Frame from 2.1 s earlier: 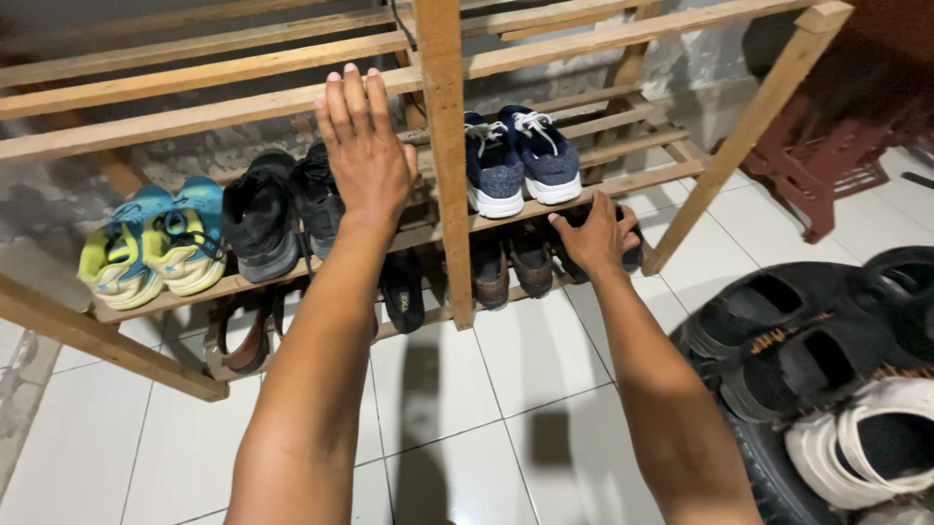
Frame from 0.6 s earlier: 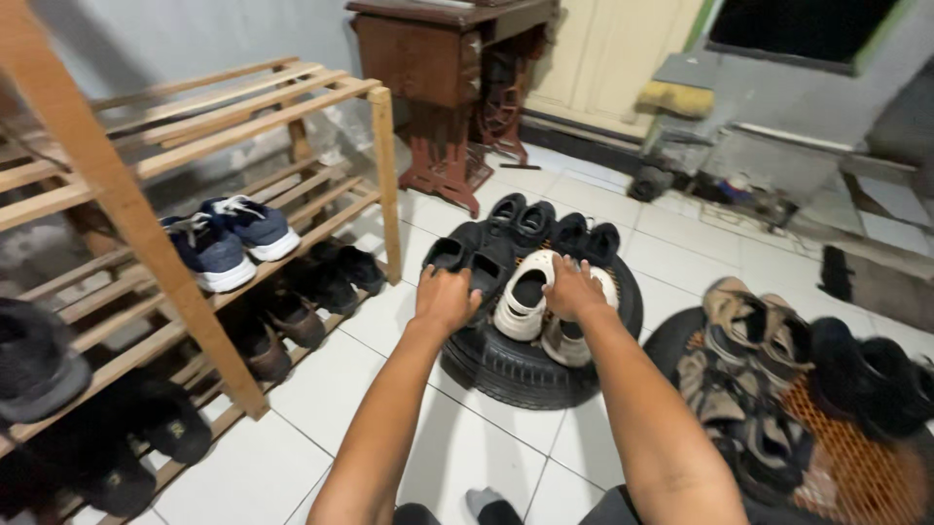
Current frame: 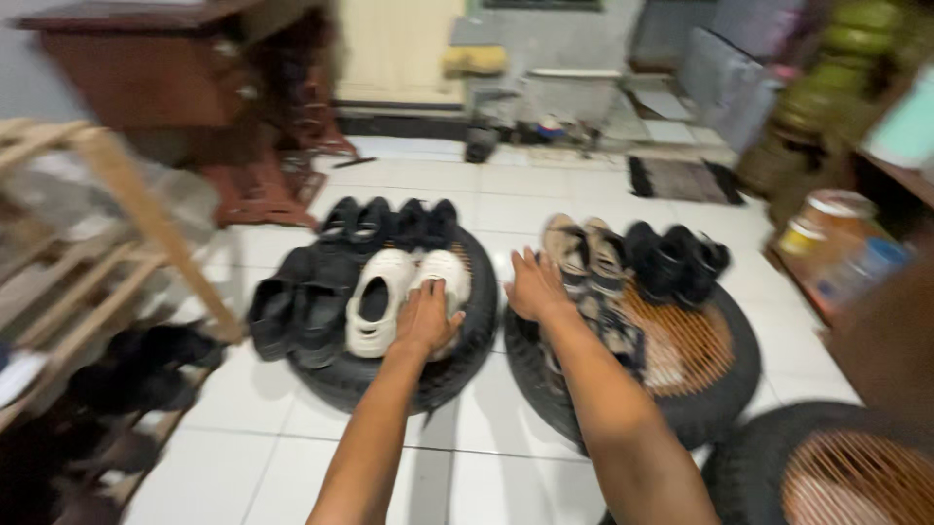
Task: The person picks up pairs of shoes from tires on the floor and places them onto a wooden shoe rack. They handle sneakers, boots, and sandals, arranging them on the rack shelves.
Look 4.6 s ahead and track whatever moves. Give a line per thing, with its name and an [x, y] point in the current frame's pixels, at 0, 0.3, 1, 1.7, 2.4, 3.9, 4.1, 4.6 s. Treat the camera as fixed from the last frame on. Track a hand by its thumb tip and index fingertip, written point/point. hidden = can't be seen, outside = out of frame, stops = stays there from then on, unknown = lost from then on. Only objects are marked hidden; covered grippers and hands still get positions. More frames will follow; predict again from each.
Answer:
black leather lace-up ankle boot: [655, 262] [655, 262] [655, 262] [655, 262] [655, 262] [633, 255] stops
left hand: [461, 317]/[439, 284] [522, 327]/[502, 289] [595, 355]/[568, 319] [600, 350]/[572, 309] [601, 344]/[574, 301] [600, 339]/[573, 296] stops
right hand: [507, 286]/[516, 250] [551, 288]/[564, 254] [622, 312]/[618, 296] [651, 319]/[664, 288] [646, 292]/[654, 258] [622, 271]/[656, 257] [620, 261]/[651, 250] [626, 285]/[659, 256]

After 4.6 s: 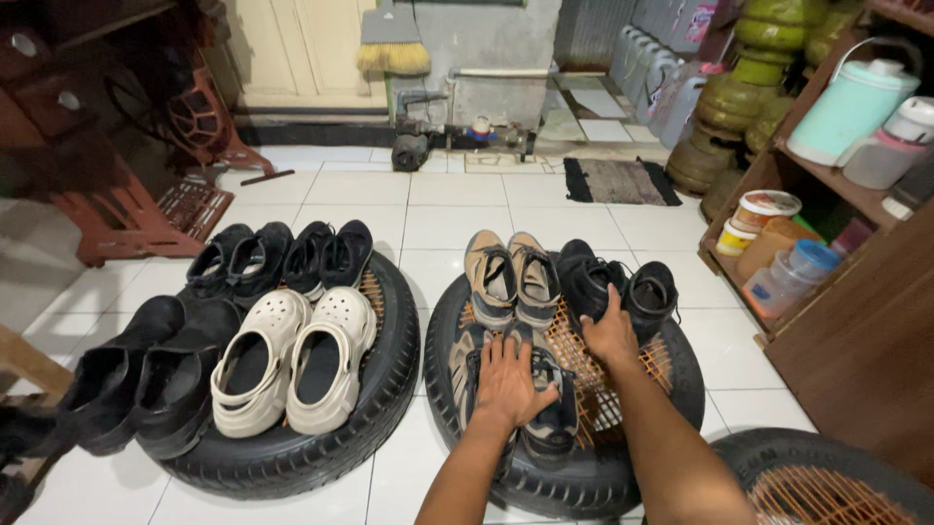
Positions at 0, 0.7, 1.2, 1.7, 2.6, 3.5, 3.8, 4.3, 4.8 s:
right hand: [583, 318]/[617, 282] [584, 316]/[620, 277] [585, 315]/[619, 276] [585, 314]/[616, 278] [600, 307]/[613, 298] [595, 310]/[610, 299] [596, 314]/[606, 303] [597, 311]/[609, 299] [603, 315]/[619, 293]

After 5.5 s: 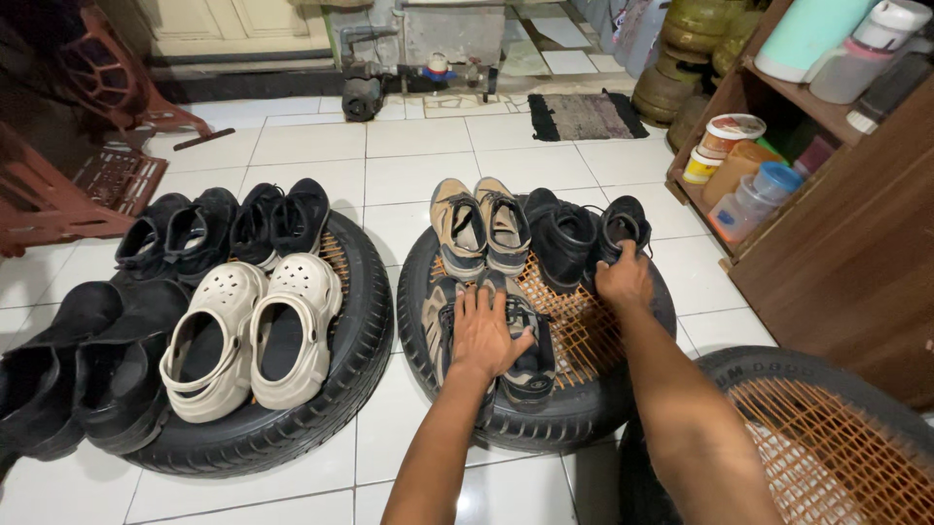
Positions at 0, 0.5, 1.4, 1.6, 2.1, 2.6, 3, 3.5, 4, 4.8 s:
black leather lace-up ankle boot: [622, 232] [608, 235] [604, 234] [604, 234] [602, 232] [603, 231] [603, 232] [604, 234] [603, 235] [602, 149]
left hand: [530, 331]/[496, 286] [529, 332]/[496, 288] [526, 331]/[495, 289] [526, 332]/[493, 290] [526, 331]/[493, 287] [525, 330]/[492, 286] [526, 331]/[492, 286] [527, 330]/[494, 286] [525, 333]/[493, 288] [524, 308]/[490, 277]
right hand: [600, 265]/[622, 245] [615, 265]/[630, 253] [601, 262]/[622, 235] [599, 265]/[619, 252] [597, 262]/[618, 248] [597, 269]/[621, 245] [598, 263]/[618, 249] [593, 263]/[642, 256] [591, 260]/[632, 257] [623, 179]/[654, 170]

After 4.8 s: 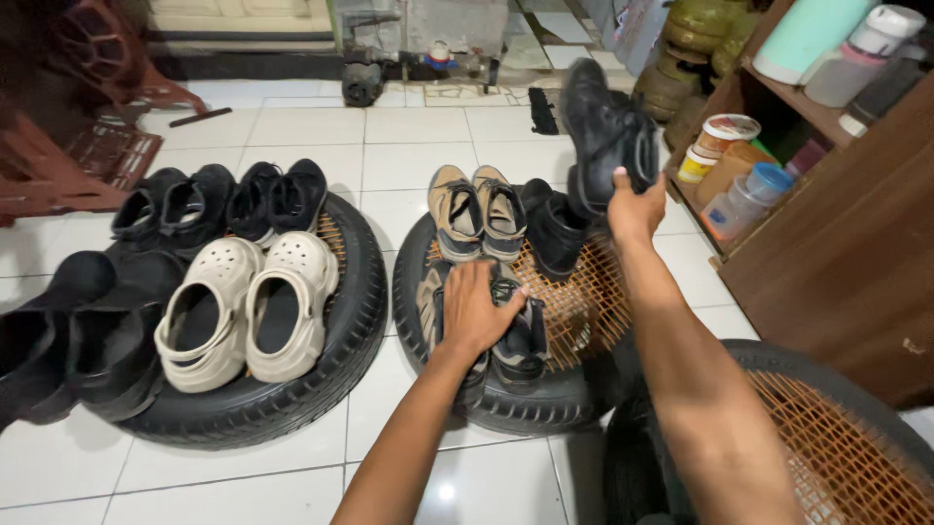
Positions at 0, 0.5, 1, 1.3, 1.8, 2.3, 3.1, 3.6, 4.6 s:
black leather lace-up ankle boot: [607, 139] [448, 189] [419, 264] [425, 274] [408, 280] [406, 281] [430, 265] [417, 239] [410, 246]
left hand: [523, 294]/[490, 263] [390, 234]/[401, 225] [384, 279]/[394, 262] [399, 291]/[397, 268] [388, 284]/[389, 264] [375, 284]/[385, 265] [393, 291]/[377, 224] [364, 238]/[287, 211] [363, 229]/[344, 217]
right hand: [627, 169]/[658, 161] [505, 199]/[502, 188] [482, 278]/[493, 243] [460, 299]/[495, 231] [439, 299]/[469, 270] [439, 284]/[474, 276] [459, 262]/[489, 242] [451, 221]/[480, 218] [448, 226]/[466, 200]

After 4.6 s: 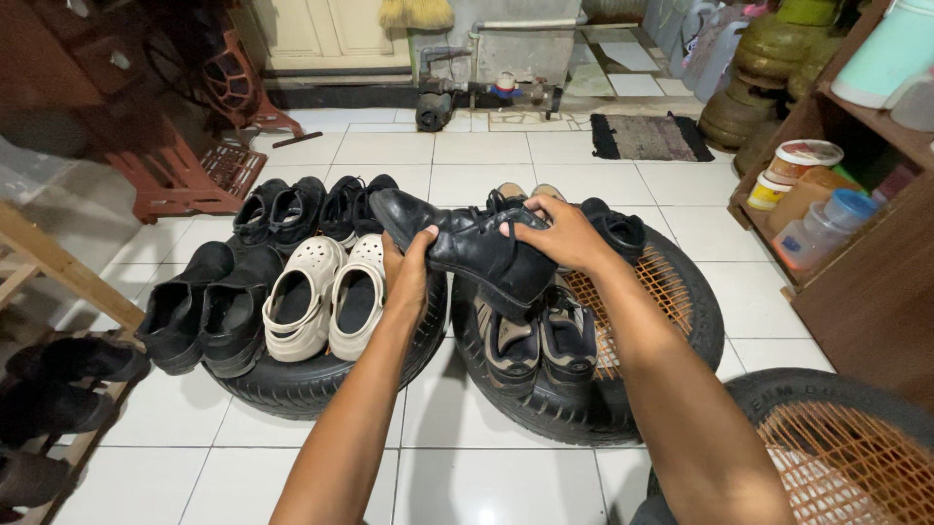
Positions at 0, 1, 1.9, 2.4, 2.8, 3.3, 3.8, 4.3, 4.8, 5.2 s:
black leather lace-up ankle boot: [470, 248] [472, 251] [449, 228] [431, 221] [423, 239] [426, 262] [433, 268] [432, 269] [439, 277] [439, 277]
black leather lace-up ankle boot: [617, 232] [617, 232] [617, 232] [617, 232] [617, 232] [617, 232] [617, 232] [599, 254] [605, 251] [599, 171]
left hand: [431, 229]/[415, 219] [428, 229]/[420, 219] [399, 244]/[377, 241] [460, 287]/[416, 266] [452, 289]/[417, 284] [452, 307]/[418, 299] [452, 301]/[414, 296] [459, 306]/[445, 269] [457, 308]/[441, 271] [461, 289]/[439, 262]
right hand: [506, 231]/[523, 210] [496, 234]/[510, 220] [476, 215]/[496, 217] [462, 216]/[473, 221] [444, 244]/[456, 240] [444, 260]/[457, 258] [483, 255]/[499, 249] [614, 284]/[636, 257] [621, 269]/[639, 258] [610, 212]/[626, 204]

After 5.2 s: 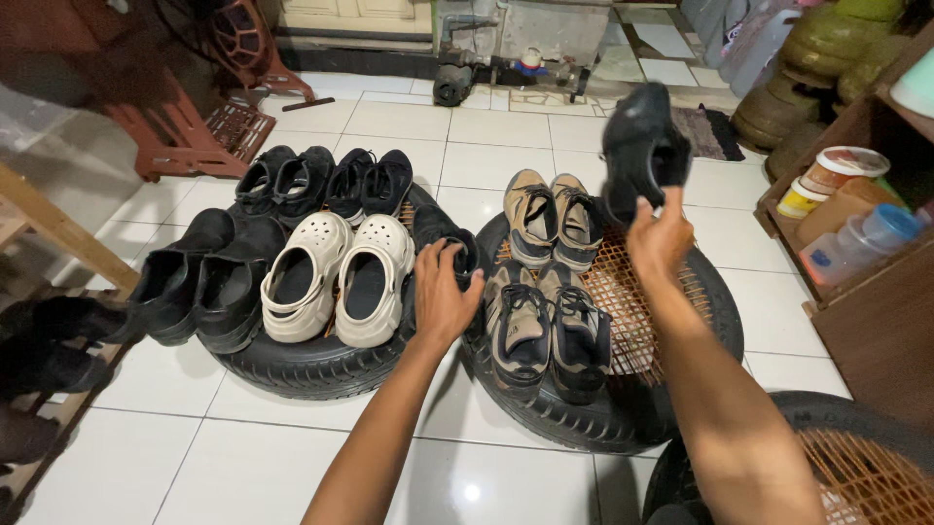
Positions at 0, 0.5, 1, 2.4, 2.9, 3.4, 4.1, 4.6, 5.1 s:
black leather lace-up ankle boot: [644, 153] [430, 158] [313, 191] outside outside outside outside outside outside
left hand: [477, 273]/[456, 244] [444, 205]/[421, 238] [336, 223]/[343, 236] outside outside outside outside outside outside
right hand: [642, 199]/[661, 192] [473, 206]/[483, 193] [377, 269]/[376, 237] [92, 272]/[84, 266] [18, 315]/[6, 320] outside outside outside outside

